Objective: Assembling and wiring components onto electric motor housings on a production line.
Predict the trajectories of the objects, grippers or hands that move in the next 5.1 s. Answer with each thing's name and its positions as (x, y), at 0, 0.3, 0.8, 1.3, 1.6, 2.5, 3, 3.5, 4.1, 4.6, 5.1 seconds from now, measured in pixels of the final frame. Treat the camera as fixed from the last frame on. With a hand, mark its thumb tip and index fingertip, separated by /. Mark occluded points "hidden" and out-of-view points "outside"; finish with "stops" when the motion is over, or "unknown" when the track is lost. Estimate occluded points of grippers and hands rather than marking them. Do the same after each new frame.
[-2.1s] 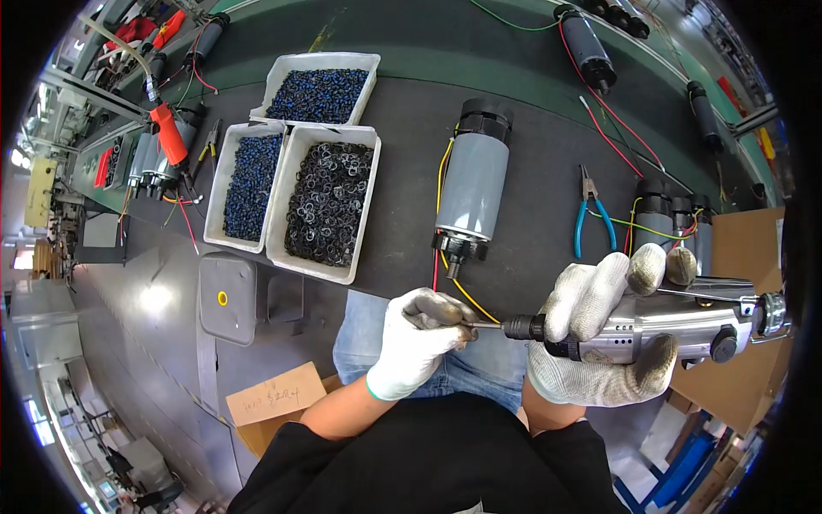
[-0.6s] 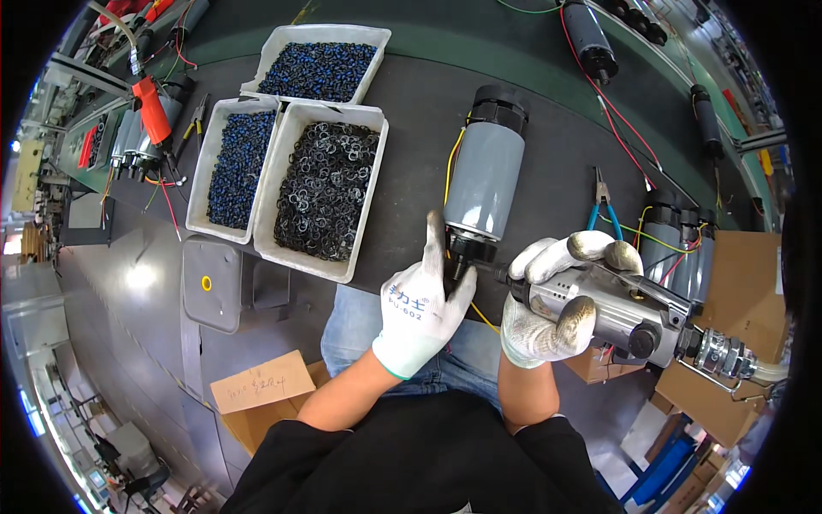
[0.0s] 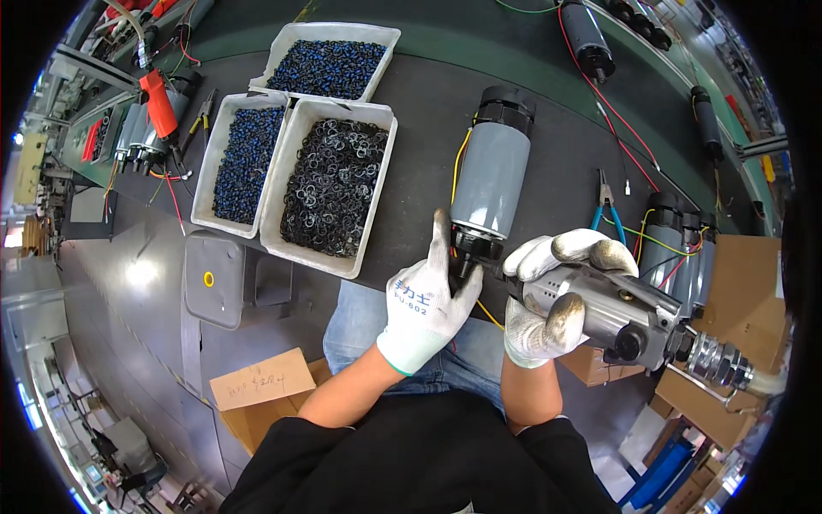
silver pneumatic screwdriver: (606, 312) (602, 323) (661, 304) (654, 228) (653, 200) (620, 170) stops
blue-handled pliers: (606, 206) (606, 206) (606, 206) (606, 206) (606, 207) (606, 211) (580, 299) (566, 305) stops
left hand: (475, 271)/(432, 208) (476, 274)/(435, 211) (462, 288)/(432, 226) (331, 224)/(322, 220) (328, 222)/(315, 222) (364, 240)/(366, 240) (530, 288)/(525, 288) (532, 286)/(525, 282) (531, 287)/(527, 285) (531, 286)/(533, 283) (537, 289)/(535, 284)
right hand: (564, 305)/(604, 235) (566, 330)/(607, 253) (665, 293)/(688, 236) (628, 208)/(634, 182) (611, 191)/(626, 169) (591, 226)/(616, 221) (575, 306)/(593, 297) (554, 322)/(571, 311) stops

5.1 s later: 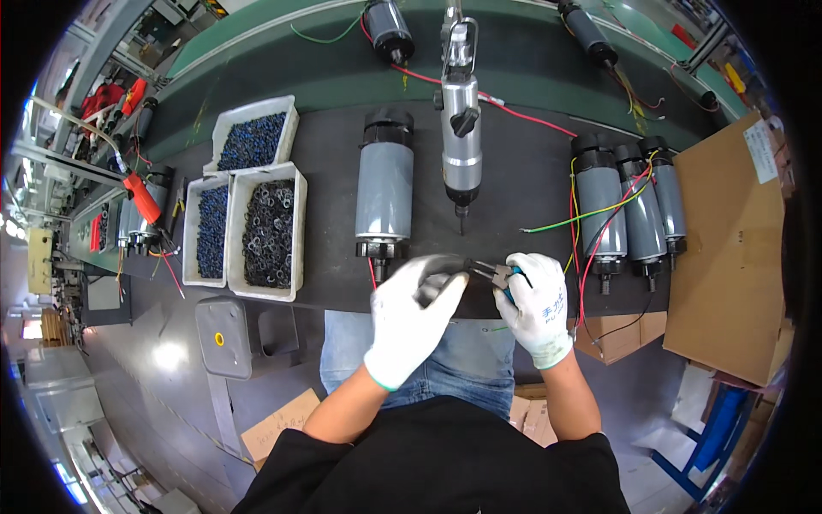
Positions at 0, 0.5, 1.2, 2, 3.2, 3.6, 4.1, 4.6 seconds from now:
blue-handled pliers: (509, 278) (512, 262) (467, 267) (479, 268) (532, 229) (539, 239) (524, 214) (519, 236)
gray cylindrical motor with wires: (384, 188) (358, 179) (368, 277) (398, 280) (206, 53) (157, 114) stops
gray cylindrical motor with wires: (388, 28) (388, 28) (388, 28) (388, 28) (388, 28) (388, 28) (372, 99) (381, 192)
left hand: (454, 272)/(453, 268) (367, 139)/(342, 113) (420, 303)/(339, 205) (428, 304)/(351, 211) (233, 38)/(212, 42) (353, 32)/(320, 40) (398, 112)/(347, 65) (393, 262)/(330, 203)
right hand: (499, 296)/(512, 286) (501, 285)/(517, 274) (508, 305)/(515, 277) (521, 307)/(526, 277) (525, 248)/(539, 235) (531, 259)/(544, 244) (516, 235)/(533, 219) (517, 234)/(547, 205)

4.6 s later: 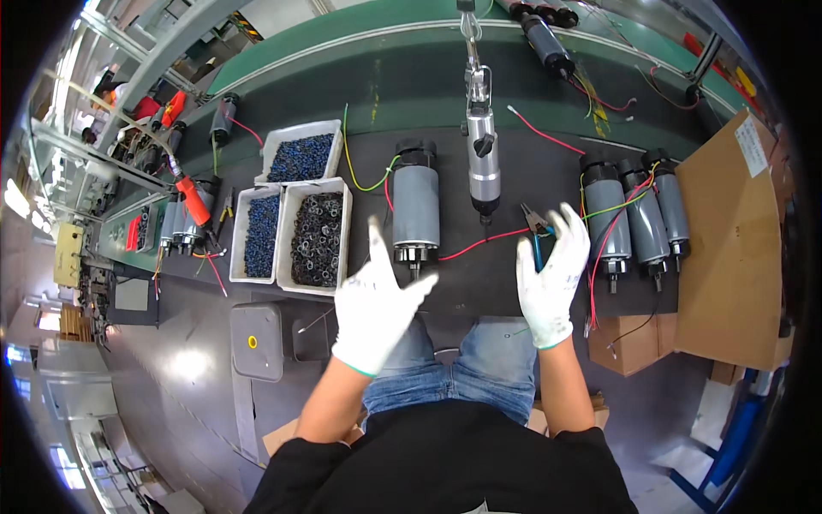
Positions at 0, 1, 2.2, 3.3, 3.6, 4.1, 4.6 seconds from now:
silver pneumatic screwdriver: (483, 154) (533, 168) (453, 195) (425, 237) (412, 240) (417, 244) (432, 245)
left hand: (426, 264)/(373, 213) (258, 244)/(252, 238) (391, 294)/(385, 281) (434, 288)/(396, 235) (438, 289)/(401, 237) (439, 288)/(399, 235) (432, 278)/(391, 234)
right hand: (532, 240)/(556, 212) (515, 151)/(522, 112) (487, 192)/(470, 105) (414, 261)/(432, 180) (399, 275)/(413, 195) (398, 270)/(431, 199) (420, 257)/(455, 176)

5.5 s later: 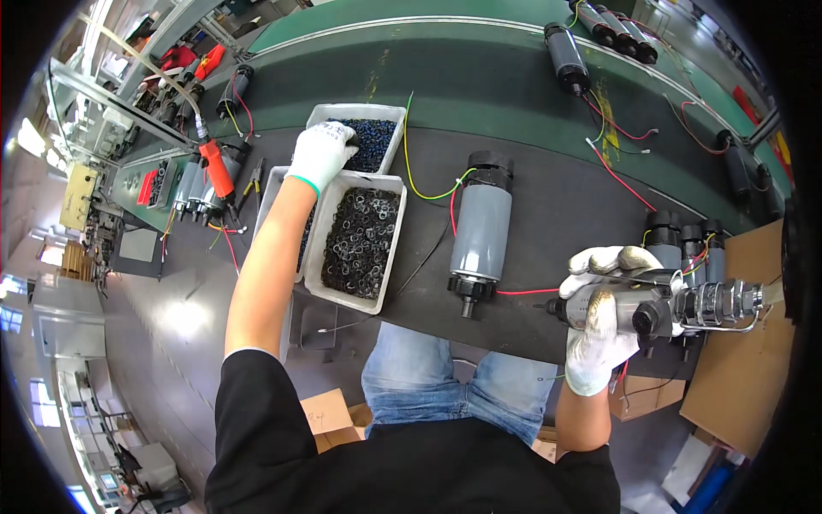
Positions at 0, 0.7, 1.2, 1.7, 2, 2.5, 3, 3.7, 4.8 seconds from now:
silver pneumatic screwdriver: (625, 307) (623, 298) (639, 343) (621, 337) (585, 328) (585, 324) (600, 347) (584, 335) (547, 322)
left hand: (354, 151)/(349, 141) (341, 146)/(334, 141) (473, 327)/(450, 305) (477, 337)/(466, 312) (478, 329)/(467, 309) (478, 345)/(470, 325) (472, 347)/(474, 324) (476, 330)/(451, 285) (482, 318)/(445, 264)
right hand: (591, 298)/(625, 245) (598, 281)/(623, 230) (665, 376)/(697, 266) (638, 375)/(674, 249) (589, 354)/(628, 249) (612, 358)/(641, 254) (628, 375)/(662, 272) (590, 357)/(634, 263) (536, 334)/(584, 270)

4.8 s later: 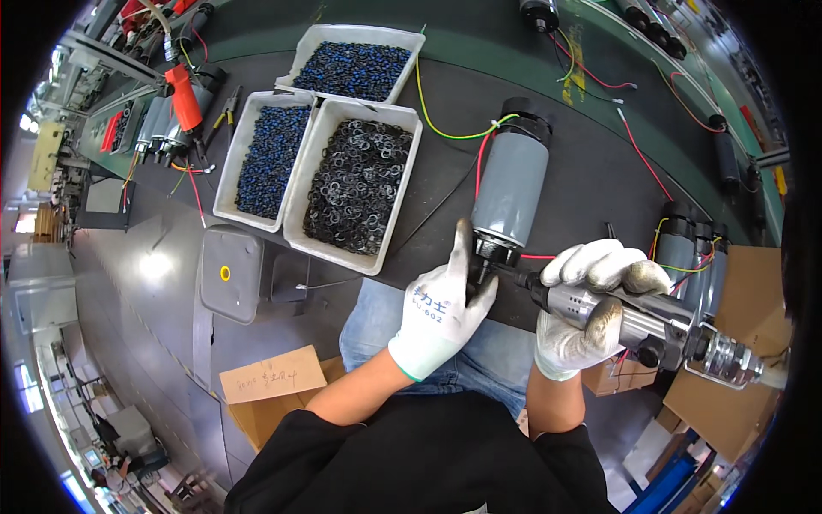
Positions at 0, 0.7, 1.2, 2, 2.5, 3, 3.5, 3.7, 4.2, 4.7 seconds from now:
silver pneumatic screwdriver: (619, 317) (649, 189) (651, 183) (631, 136) stops
blue-handled pliers: (611, 233) (611, 233) (611, 233) (611, 233) (611, 233) (616, 262) (588, 299) stops
left hand: (490, 282)/(455, 218) (344, 196)/(344, 184) (353, 186)/(352, 176) (446, 209)/(444, 200) (510, 251)/(508, 242) (560, 289)/(560, 294) (554, 267)/(556, 274) (555, 268)/(556, 276) (557, 270)/(558, 276) (561, 282)/(555, 284)
right hand: (599, 327)/(646, 257) (627, 164)/(648, 143) (621, 164)/(644, 143) (475, 234)/(487, 211) (544, 271)/(559, 253) (603, 278)/(619, 274) (568, 314)/(586, 307) (574, 313)/(589, 302) (569, 312)/(586, 301) (566, 312)/(586, 305)

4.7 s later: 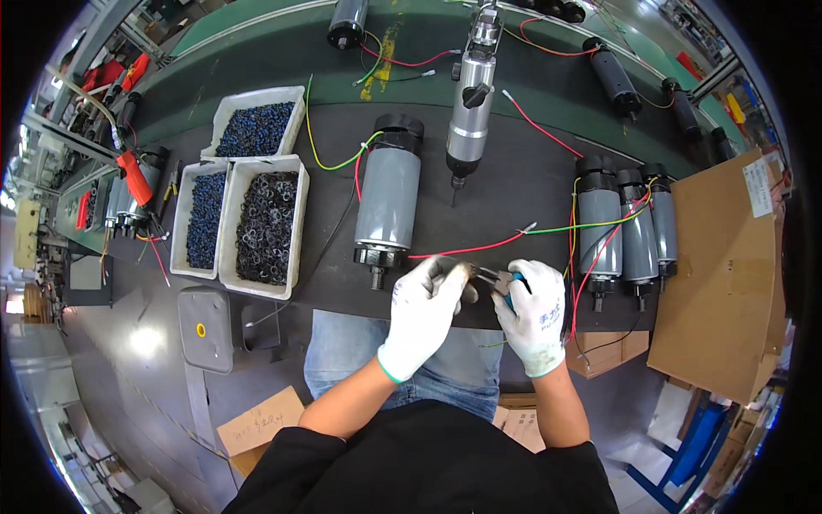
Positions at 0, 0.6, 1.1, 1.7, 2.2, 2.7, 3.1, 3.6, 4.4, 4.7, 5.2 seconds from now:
silver pneumatic screwdriver: (471, 109) (471, 109) (471, 109) (471, 109) (471, 109) (471, 109) (471, 109) (471, 109) (523, 148) (542, 187) (545, 196)
blue-handled pliers: (510, 284) (534, 257) (483, 243) (484, 249) (487, 254) (585, 212) (545, 237) (545, 230) (545, 230) hidden hidden
gray cylindrical motor with wires: (388, 194) (359, 189) (379, 264) (373, 271) (375, 273) (322, 151) (225, 50) (203, 69) stops
gray cylindrical motor with wires: (348, 19) (348, 19) (348, 19) (348, 19) (348, 19) (348, 19) (348, 19) outside (416, 188) (416, 199) (441, 210)
left hand: (465, 271)/(464, 274) (388, 176)/(357, 118) (399, 301)/(317, 214) (396, 306)/(314, 220) (401, 304)/(314, 222) (289, 93)/(319, 93) (244, 27)/(222, 24) (342, 24)/(315, 17) (436, 189)/(376, 136) (410, 295)/(363, 235) (418, 298)/(400, 243)
right hand: (495, 300)/(510, 288) (518, 273)/(536, 267) (494, 283)/(502, 250) (483, 281)/(483, 250) (481, 289)/(488, 264) (569, 238)/(582, 224) (541, 245)/(552, 225) (457, 204)/(551, 153) (482, 167)/(484, 145) (496, 200)/(502, 163) (491, 208)/(522, 161)

